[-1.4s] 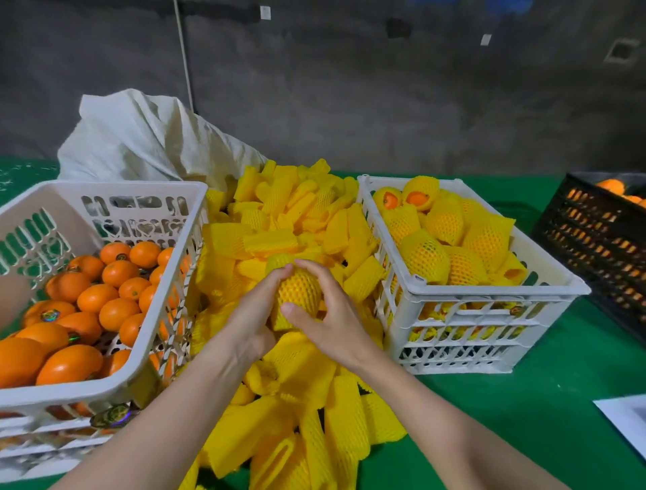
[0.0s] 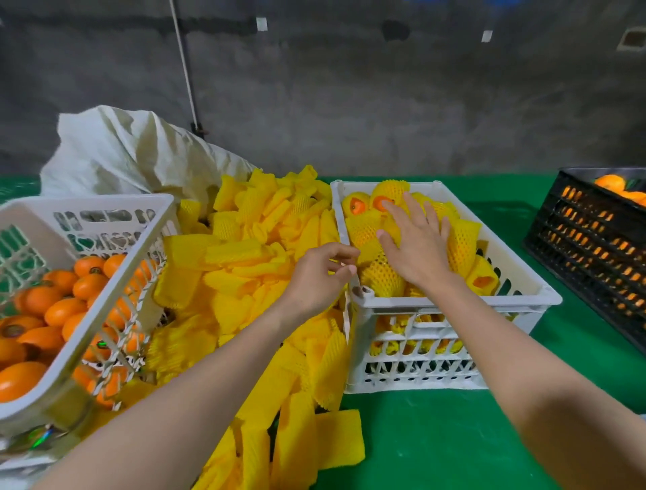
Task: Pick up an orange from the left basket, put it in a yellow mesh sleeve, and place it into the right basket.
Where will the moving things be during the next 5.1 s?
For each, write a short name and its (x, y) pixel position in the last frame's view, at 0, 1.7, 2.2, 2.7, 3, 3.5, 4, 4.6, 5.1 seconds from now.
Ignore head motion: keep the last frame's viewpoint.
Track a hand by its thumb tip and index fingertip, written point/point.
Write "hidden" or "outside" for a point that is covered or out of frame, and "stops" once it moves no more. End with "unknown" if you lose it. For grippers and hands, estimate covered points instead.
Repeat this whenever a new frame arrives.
yellow mesh sleeve: (268, 389) (200, 297) (87, 295) (55, 328) (106, 338) (146, 343) (194, 302) (139, 313) (167, 294)
orange: outside outside outside outside outside (34, 278) (89, 277) (72, 278) (125, 298)
left hand: (353, 262)/(358, 250) (158, 291)/(152, 285) (23, 265)/(25, 281) outside outside/(7, 258) (93, 286)/(111, 257) (124, 267)/(139, 255) (110, 262)/(158, 263) (120, 254)/(172, 251)
right hand: (381, 230)/(384, 202) (187, 261)/(176, 253) (81, 257)/(70, 247) (51, 287)/(29, 284) (69, 295)/(59, 292) (100, 307)/(75, 300) (167, 271)/(153, 268) (132, 276)/(155, 290) (179, 235)/(186, 259)

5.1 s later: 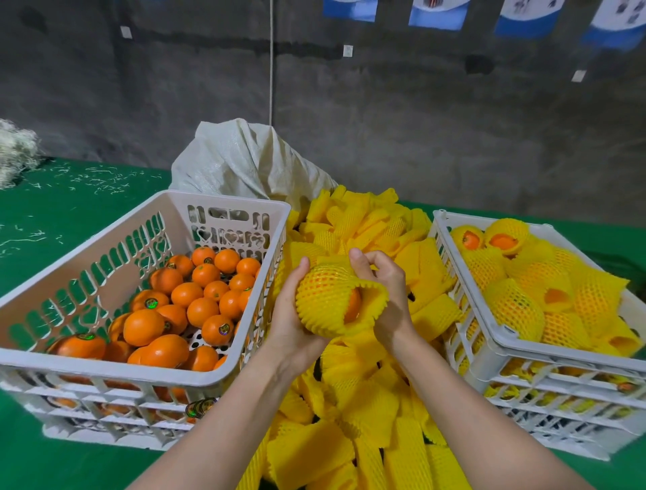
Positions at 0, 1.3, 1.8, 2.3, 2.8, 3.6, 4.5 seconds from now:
yellow mesh sleeve: (336, 300) (366, 298) (394, 306) (599, 287) (635, 297) outside outside
orange: (338, 301) (365, 306) (394, 308) (595, 287) (633, 300) outside outside
left hand: (310, 258)/(345, 262) (341, 267)/(365, 300) (387, 287)/(391, 285) (488, 297)/(504, 293) (499, 316)/(510, 306) (418, 281)/(431, 279) (353, 341)/(345, 340)
right hand: (353, 248)/(352, 270) (385, 272)/(380, 273) (383, 314)/(399, 263) (539, 278)/(584, 255) (605, 296)/(644, 287) (505, 313)/(500, 297) (363, 321)/(350, 299)

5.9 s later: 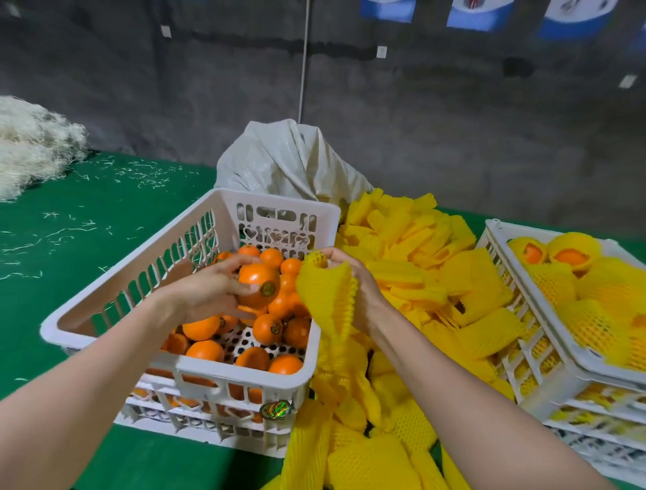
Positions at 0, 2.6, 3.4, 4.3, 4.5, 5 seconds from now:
yellow mesh sleeve: (328, 298) (431, 307) (433, 312) (456, 338) (448, 322) (545, 306)
orange: (257, 284) (410, 305) (422, 310) (427, 331) (420, 317) (513, 306)
left hand: (263, 289)/(271, 260) (392, 257)/(410, 292) (409, 273)/(420, 291) (475, 305)/(467, 312) (449, 284)/(453, 298) (499, 273)/(522, 287)
right hand: (321, 271)/(310, 266) (453, 279)/(423, 279) (453, 282)/(422, 276) (487, 303)/(478, 288) (480, 308)/(484, 285) (525, 323)/(566, 282)

